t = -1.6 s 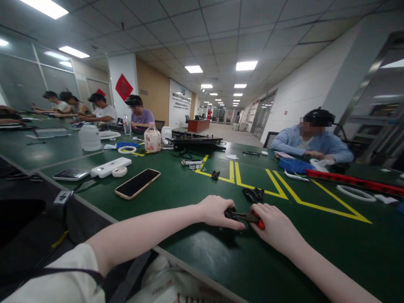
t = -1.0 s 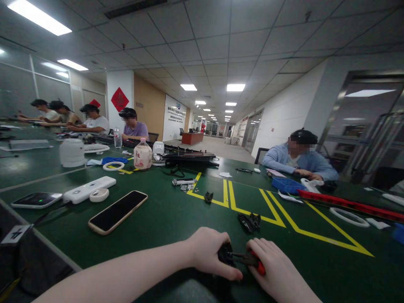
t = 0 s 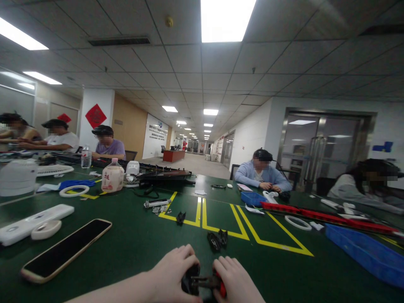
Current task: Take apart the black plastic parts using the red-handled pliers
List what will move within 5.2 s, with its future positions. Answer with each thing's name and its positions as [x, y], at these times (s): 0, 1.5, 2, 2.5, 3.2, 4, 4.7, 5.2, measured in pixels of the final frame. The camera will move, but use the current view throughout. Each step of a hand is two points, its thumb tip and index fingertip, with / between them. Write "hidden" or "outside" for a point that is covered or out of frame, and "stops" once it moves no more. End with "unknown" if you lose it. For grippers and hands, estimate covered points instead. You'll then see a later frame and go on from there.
red-handled pliers: [215, 283] [218, 277] [219, 275] [217, 277] [212, 286] stops
black plastic part: [191, 280] [185, 281] [185, 281] [185, 281] [184, 286] [185, 286] [186, 283] [187, 282]
right hand: [220, 288]/[211, 274] [219, 280]/[215, 275] [219, 278]/[216, 273] [215, 279]/[212, 269] [208, 287]/[206, 280] [211, 283]/[210, 283] stops

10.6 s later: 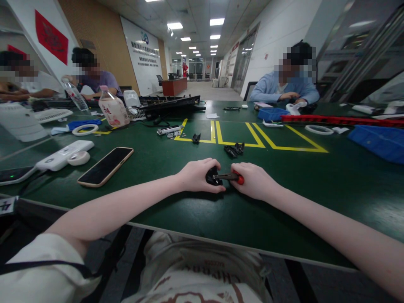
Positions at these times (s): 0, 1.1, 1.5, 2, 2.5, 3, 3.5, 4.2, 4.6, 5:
left hand: [224, 189]/[219, 170] [223, 188]/[220, 169] [226, 188]/[219, 173] [225, 188]/[219, 171] [224, 188]/[220, 169] [226, 189]/[219, 175] [225, 190]/[221, 170] [217, 194]/[222, 174] [218, 194]/[225, 172] [226, 182]/[227, 172]
right hand: [232, 180]/[235, 179] [233, 180]/[236, 178] [232, 180]/[235, 178] [232, 179]/[236, 178] [233, 179]/[236, 178] [233, 179]/[236, 179] [233, 180]/[236, 179] [232, 179]/[233, 176] [234, 177]/[234, 173] [238, 170]/[237, 163]

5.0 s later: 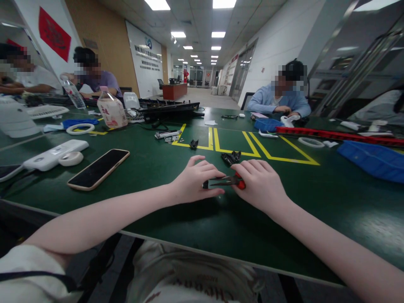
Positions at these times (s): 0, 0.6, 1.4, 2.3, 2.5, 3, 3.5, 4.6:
red-handled pliers: [235, 180] [233, 177] [236, 168] [245, 173] [243, 175] [237, 177] stops
black plastic part: [206, 185] [206, 185] [206, 185] [203, 177] [201, 178] [200, 172] [199, 172] [198, 169]
left hand: [222, 191]/[223, 180] [215, 177]/[217, 173] [211, 188]/[213, 159] [212, 189]/[211, 172] [212, 189]/[209, 172] [210, 185]/[207, 162] [209, 184]/[207, 161] [208, 182]/[208, 156]
right hand: [234, 178]/[233, 172] [232, 182]/[230, 166] [244, 175]/[242, 154] [247, 177]/[253, 158] [245, 180]/[248, 157] [243, 182]/[238, 162] [241, 183]/[237, 167] [240, 186]/[239, 173]

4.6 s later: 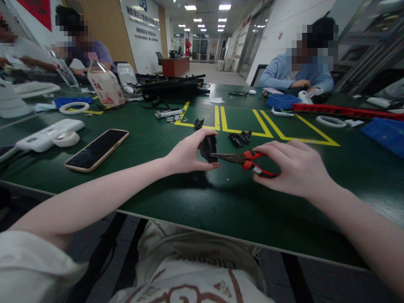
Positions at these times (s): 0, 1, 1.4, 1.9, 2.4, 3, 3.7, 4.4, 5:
red-handled pliers: [247, 160] [245, 163] [241, 167] [238, 168] [238, 169] [237, 169] [240, 166] [238, 169] [239, 170]
black plastic part: [209, 148] [207, 155] [205, 161] stops
left hand: [217, 164]/[217, 135] [214, 170]/[218, 146] [212, 174]/[217, 152] [212, 180]/[219, 148] [213, 178]/[214, 154] [212, 178]/[211, 158] [212, 178]/[213, 154] [212, 181]/[212, 158] [212, 179]/[216, 156]
right hand: [254, 168]/[253, 154] [251, 173]/[247, 158] [248, 176]/[244, 161] [245, 177]/[242, 162] [246, 178]/[243, 163] [245, 179]/[241, 163] [246, 176]/[242, 162] [245, 178]/[241, 164] [246, 179]/[241, 165]

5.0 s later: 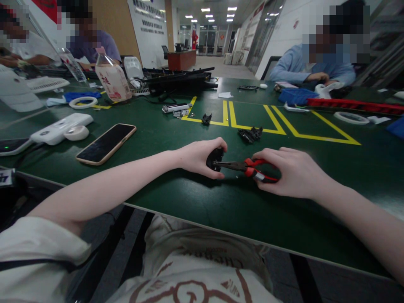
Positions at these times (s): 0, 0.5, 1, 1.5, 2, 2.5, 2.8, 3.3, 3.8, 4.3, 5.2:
left hand: [221, 177]/[226, 153] [221, 177]/[226, 154] [219, 177]/[223, 157] [222, 175]/[222, 159] [220, 174]/[225, 151] [220, 175]/[226, 151] [221, 176]/[224, 155] [221, 176]/[224, 156] [221, 174]/[223, 157] [222, 173]/[226, 150] [223, 168]/[224, 154]
right hand: [257, 178]/[251, 163] [258, 177]/[252, 162] [255, 176]/[251, 161] [255, 174]/[252, 158] [254, 175]/[251, 161] [255, 179]/[251, 162] [255, 177]/[251, 161] [256, 177]/[250, 162] [256, 173]/[250, 160] [254, 176]/[250, 162] [248, 182]/[245, 168]

